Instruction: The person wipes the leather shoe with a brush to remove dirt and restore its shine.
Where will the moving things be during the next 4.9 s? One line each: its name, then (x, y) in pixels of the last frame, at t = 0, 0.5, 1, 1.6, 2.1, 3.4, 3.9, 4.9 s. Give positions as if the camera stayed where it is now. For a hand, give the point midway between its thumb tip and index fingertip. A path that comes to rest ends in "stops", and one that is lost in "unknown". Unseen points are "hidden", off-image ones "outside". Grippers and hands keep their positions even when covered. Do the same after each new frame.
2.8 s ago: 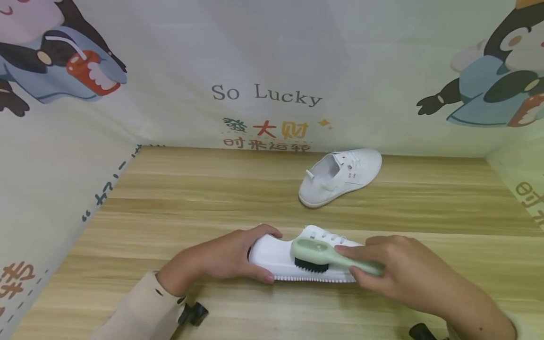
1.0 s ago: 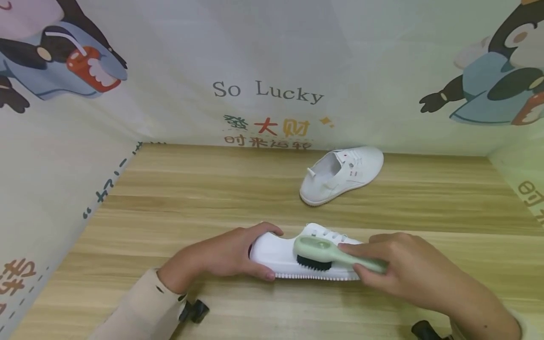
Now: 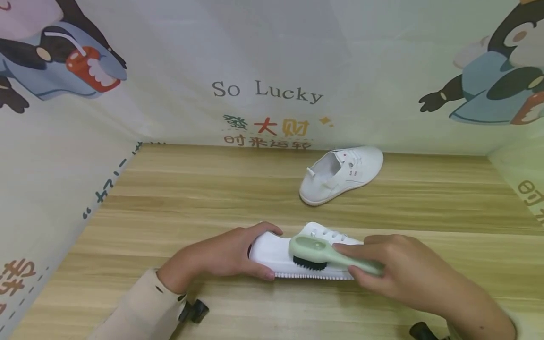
white leather shoe: (318, 254) (318, 254) (320, 245) (319, 244) (319, 244) (319, 243) (318, 245) (311, 251)
light green shoe brush: (327, 253) (334, 255) (312, 254) (303, 255) (303, 255) (307, 255) (323, 255) (361, 262)
right hand: (329, 252) (337, 253) (314, 256) (307, 256) (310, 257) (314, 257) (327, 255) (362, 258)

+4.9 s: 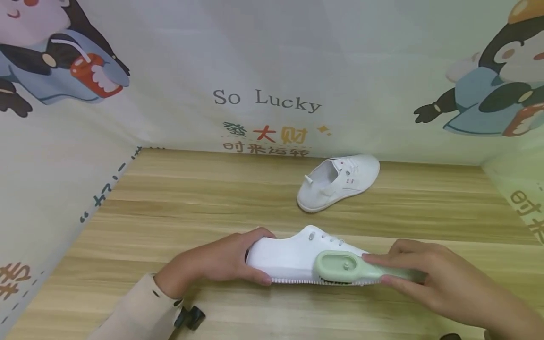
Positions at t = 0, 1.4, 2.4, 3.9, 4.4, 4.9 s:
right hand: (358, 264) (358, 255) (359, 257) (347, 258) (354, 257) (356, 257)

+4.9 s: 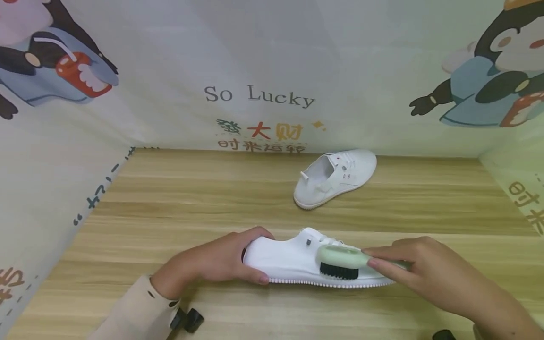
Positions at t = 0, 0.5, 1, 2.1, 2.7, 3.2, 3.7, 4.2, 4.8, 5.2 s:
right hand: (353, 253) (348, 250) (350, 252) (349, 251) (349, 250) (351, 251) (351, 251) (362, 252) (364, 250) (359, 249)

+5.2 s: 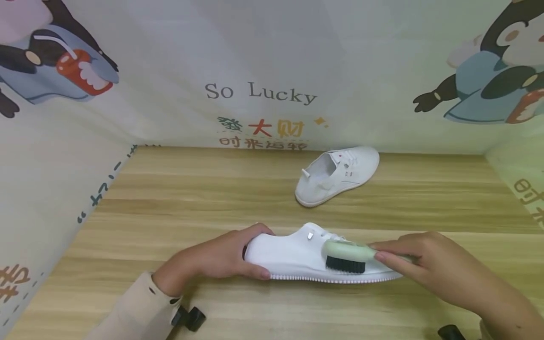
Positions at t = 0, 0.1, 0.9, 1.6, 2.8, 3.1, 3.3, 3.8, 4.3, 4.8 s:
light green shoe brush: (361, 254) (363, 254) (386, 250) (372, 242) (376, 232) (374, 237) (373, 243) (374, 251) (373, 249) (373, 246)
left hand: (267, 249) (267, 250) (266, 250) (260, 241) (258, 244) (259, 250) (257, 258) (255, 262) (255, 261) (254, 254)
right hand: (361, 248) (363, 248) (384, 246) (370, 237) (368, 234) (367, 236) (365, 245) (366, 257) (364, 257) (366, 253)

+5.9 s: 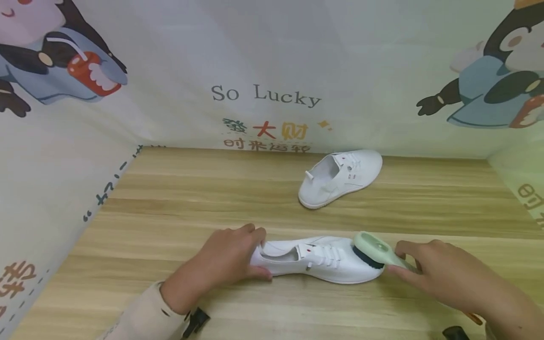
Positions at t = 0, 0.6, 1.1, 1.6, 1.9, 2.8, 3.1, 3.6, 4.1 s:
right hand: (374, 262) (369, 257) (370, 264) (369, 257) (369, 265) (370, 259) (367, 261) (366, 254) (367, 259)

